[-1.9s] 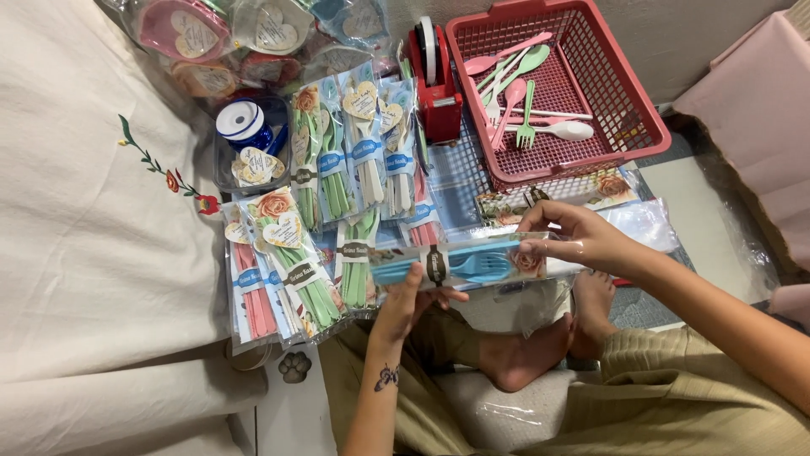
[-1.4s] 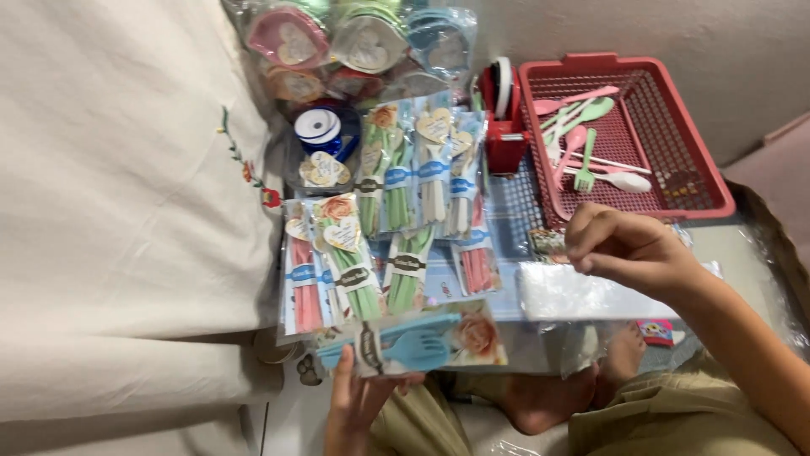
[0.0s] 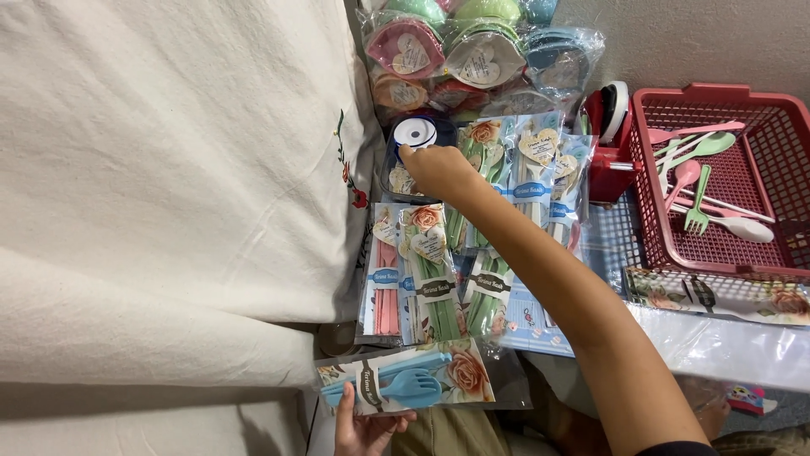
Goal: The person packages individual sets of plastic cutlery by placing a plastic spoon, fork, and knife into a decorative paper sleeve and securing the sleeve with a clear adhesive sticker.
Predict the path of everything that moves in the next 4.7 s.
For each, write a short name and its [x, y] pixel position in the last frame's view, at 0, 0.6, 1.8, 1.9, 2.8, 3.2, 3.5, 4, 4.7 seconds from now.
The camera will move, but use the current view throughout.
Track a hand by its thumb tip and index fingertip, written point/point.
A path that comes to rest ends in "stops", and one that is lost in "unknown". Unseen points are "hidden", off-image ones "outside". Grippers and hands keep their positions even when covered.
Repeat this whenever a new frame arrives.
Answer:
blue cutlery set in clear packet: [406, 379] [408, 380] [600, 289] [608, 291] [609, 305] [610, 304] [631, 303] stops
heart-shaped paper tag: hidden hidden outside outside [749, 328] [738, 323] [746, 318] [747, 326] [707, 309]
left hand: [347, 383]/[386, 373] [349, 382]/[391, 376] [568, 297]/[564, 323] [573, 300]/[574, 330] [581, 312]/[597, 324] [585, 323]/[601, 328] [589, 312]/[607, 322] [583, 315]/[599, 314] [582, 310]/[598, 303]
right hand: [423, 181]/[412, 153] [411, 180]/[400, 168] outside outside [781, 334]/[762, 327] [777, 333]/[764, 317] outside/[771, 305] outside/[757, 315] outside/[756, 304]

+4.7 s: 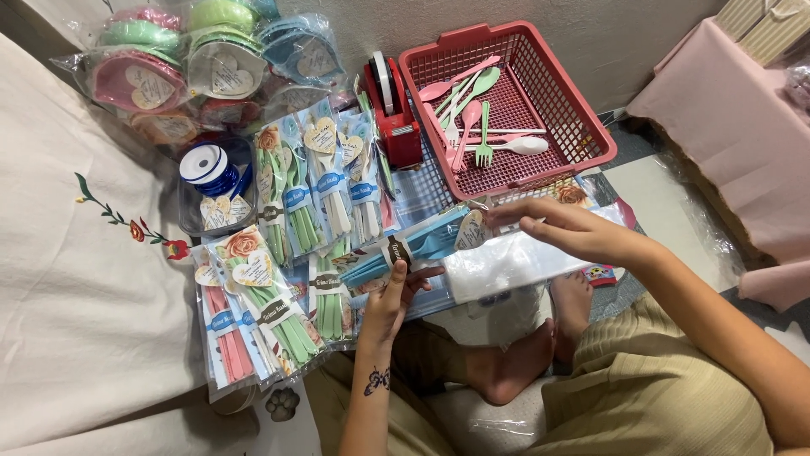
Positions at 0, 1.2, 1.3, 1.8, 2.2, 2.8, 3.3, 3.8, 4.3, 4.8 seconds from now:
blue cutlery set in clear packet: [416, 248] [467, 286] [462, 305] [448, 388] [446, 333] [456, 261] [442, 267] [434, 261] [430, 251] [428, 243]
heart-shaped paper tag: [472, 231] [509, 258] [507, 277] [463, 378] hidden hidden hidden hidden hidden hidden
left hand: [401, 269]/[417, 256] [349, 368]/[407, 328] [349, 365]/[405, 333] [461, 378]/[462, 338] [452, 336]/[447, 302] [450, 266]/[458, 247] [446, 299]/[450, 294] [427, 306]/[428, 311] [419, 297]/[419, 302] [424, 287]/[410, 257]
right hand: [518, 222]/[482, 216] [559, 207]/[529, 228] [554, 230]/[526, 251] [468, 340]/[469, 350] [479, 311]/[475, 285] [501, 270]/[509, 269] [486, 299]/[490, 286] [475, 299]/[479, 294] [465, 296]/[466, 291] [458, 290]/[461, 289]

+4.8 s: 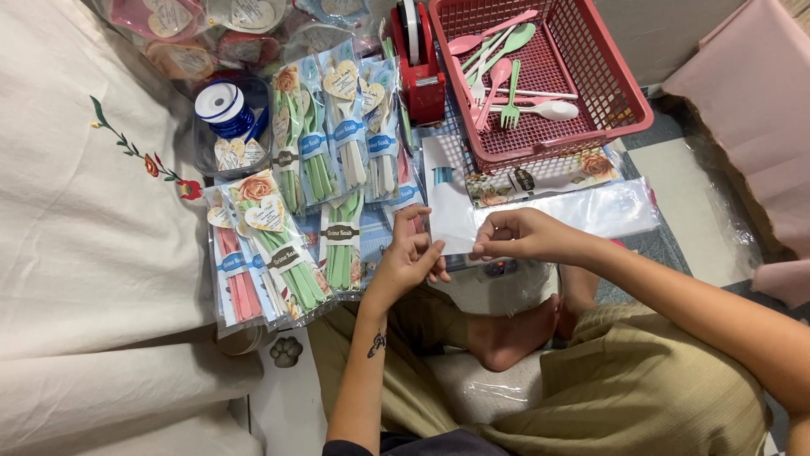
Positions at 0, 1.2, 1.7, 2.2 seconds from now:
left hand: [441, 244]/[430, 213] [442, 249]/[455, 240] stops
right hand: [476, 250]/[478, 249] [443, 103]/[429, 53] [433, 83]/[412, 46] [436, 48]/[416, 31]

